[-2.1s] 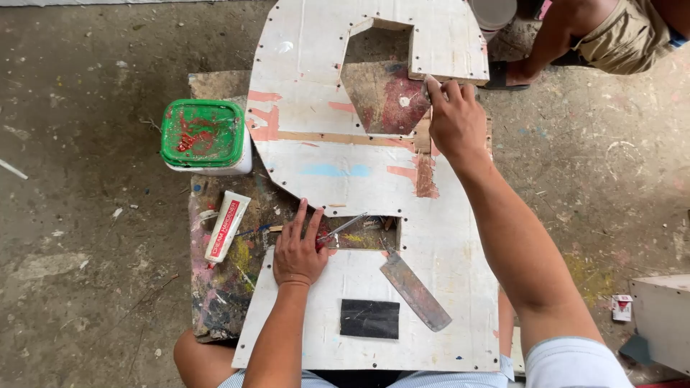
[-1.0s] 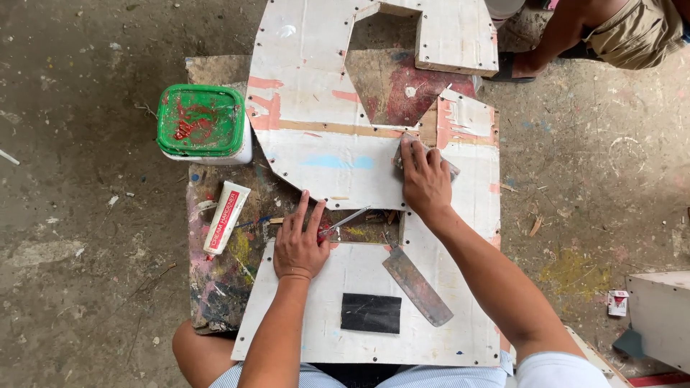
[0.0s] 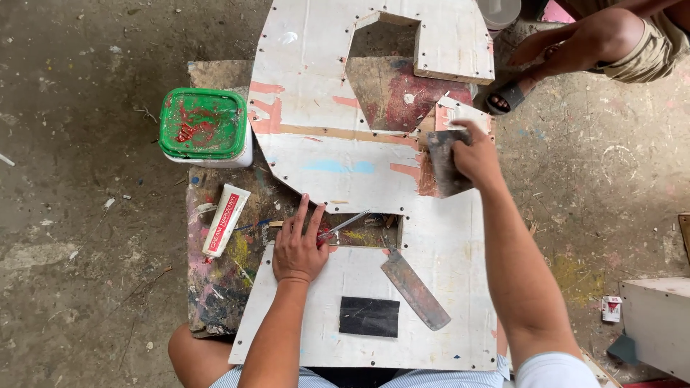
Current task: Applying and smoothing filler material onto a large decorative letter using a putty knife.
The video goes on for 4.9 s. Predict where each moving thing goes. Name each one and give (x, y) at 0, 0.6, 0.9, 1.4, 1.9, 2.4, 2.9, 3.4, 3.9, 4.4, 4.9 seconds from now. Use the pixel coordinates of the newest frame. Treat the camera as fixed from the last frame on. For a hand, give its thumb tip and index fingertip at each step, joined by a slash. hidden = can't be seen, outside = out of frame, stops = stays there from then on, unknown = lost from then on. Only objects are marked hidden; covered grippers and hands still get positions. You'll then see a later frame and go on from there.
rectangular metal putty scraper: (448, 162) (425, 167) (427, 170) (425, 167) (424, 169) (422, 175) (408, 160) (430, 161) (430, 162) (417, 210) (427, 177)
right hand: (449, 148)/(446, 125) (419, 149)/(434, 140) (426, 152)/(442, 144) (427, 149)/(444, 143) (423, 151)/(440, 144) (425, 158)/(439, 149) (422, 142)/(433, 138) (428, 139)/(442, 133) (415, 132)/(438, 132) (382, 177)/(385, 185) (409, 140)/(410, 137)

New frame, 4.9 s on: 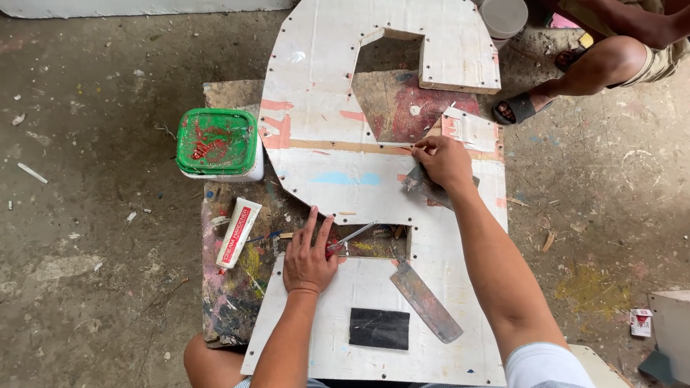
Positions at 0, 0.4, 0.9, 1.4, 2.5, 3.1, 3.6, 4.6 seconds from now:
rectangular metal putty scraper: (434, 188) (435, 178) (496, 202) (427, 178) (608, 352) (441, 185) (455, 187) (446, 167)
right hand: (416, 152)/(417, 149) (414, 147)/(422, 144) (479, 169)/(486, 161) (404, 146)/(407, 145) (611, 339)/(618, 338) (433, 198)/(421, 177) (450, 173)/(461, 156) (435, 158)/(438, 144)

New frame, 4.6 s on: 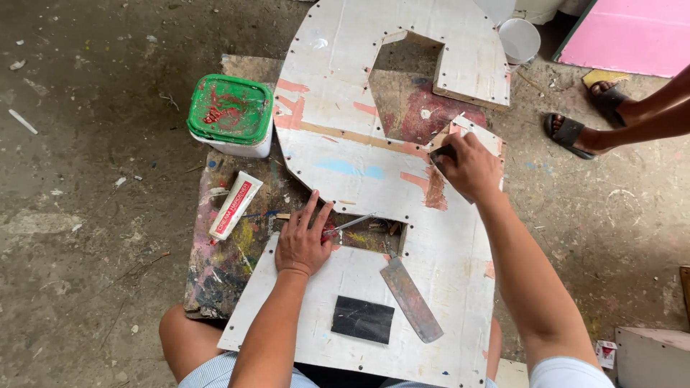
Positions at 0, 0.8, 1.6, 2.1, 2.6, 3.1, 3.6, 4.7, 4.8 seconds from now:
rectangular metal putty scraper: (450, 169) (445, 168) (448, 160) (455, 179) (449, 174) (470, 125) (453, 172) (446, 195) (447, 196)
right hand: (440, 160)/(445, 147) (435, 158)/(438, 146) (438, 159)/(439, 146) (438, 153)/(449, 145) (451, 175)/(439, 164) (471, 132)/(464, 119) (449, 140)/(450, 152) (427, 160)/(425, 153) (428, 161)/(429, 157)

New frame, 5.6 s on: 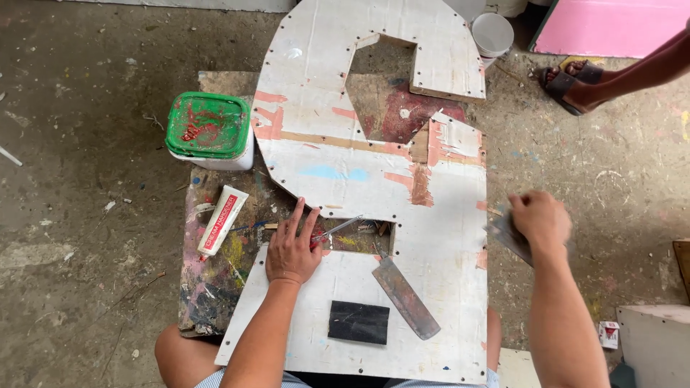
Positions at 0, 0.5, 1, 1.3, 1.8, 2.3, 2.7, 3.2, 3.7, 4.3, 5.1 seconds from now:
rectangular metal putty scraper: (512, 236) (433, 199) (509, 295) outside outside outside (568, 384) (488, 220) (411, 181) (415, 159) (413, 150)
red-handled screwdriver: (332, 231) (331, 231) (330, 230) (332, 229) (354, 219) (353, 205) (358, 164) stops
left hand: (315, 242)/(317, 209) (315, 242)/(316, 209) (315, 242)/(317, 208) (314, 244)/(322, 210) (349, 233)/(345, 208) (336, 218)/(328, 217) (345, 180)/(331, 172) (345, 176)/(333, 173) stops
right hand: (509, 200)/(512, 203) (417, 164)/(418, 162) (507, 247)/(503, 258) (650, 352)/(647, 359) unknown

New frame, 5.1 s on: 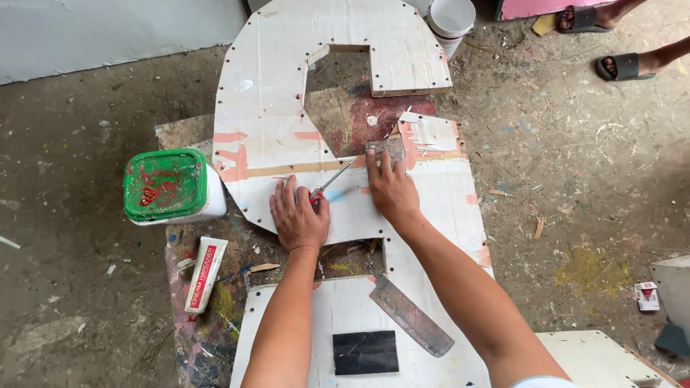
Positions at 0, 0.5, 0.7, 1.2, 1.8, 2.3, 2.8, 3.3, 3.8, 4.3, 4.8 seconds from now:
rectangular metal putty scraper: (385, 158) (470, 114) (412, 157) (397, 134) (386, 159) (415, 123) (390, 161) (427, 131) (396, 161) (415, 121) (416, 141)
right hand: (383, 178)/(373, 153) (468, 136)/(463, 110) (418, 181)/(403, 147) (395, 149)/(393, 123) (386, 182)/(375, 149) (420, 135)/(417, 108) (394, 186)/(380, 154) (430, 143)/(423, 116) (401, 182)/(383, 161) (428, 129)/(419, 112) (426, 162)/(412, 146)

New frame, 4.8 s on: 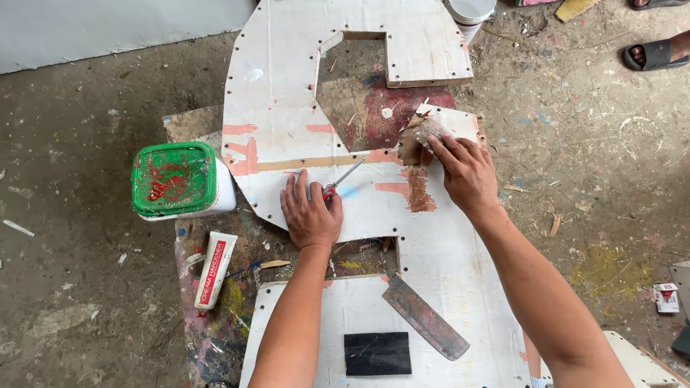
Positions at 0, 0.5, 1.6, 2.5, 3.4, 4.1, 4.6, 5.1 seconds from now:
rectangular metal putty scraper: (433, 136) (428, 138) (444, 119) (473, 102) (416, 145) (415, 157) (419, 156) (486, 148)
right hand: (443, 158)/(429, 141) (441, 160)/(425, 145) (461, 131)/(453, 116) (477, 116)/(471, 103) (427, 141)/(435, 130) (416, 118)/(415, 109) (420, 115)/(421, 112) (507, 110)/(506, 103)

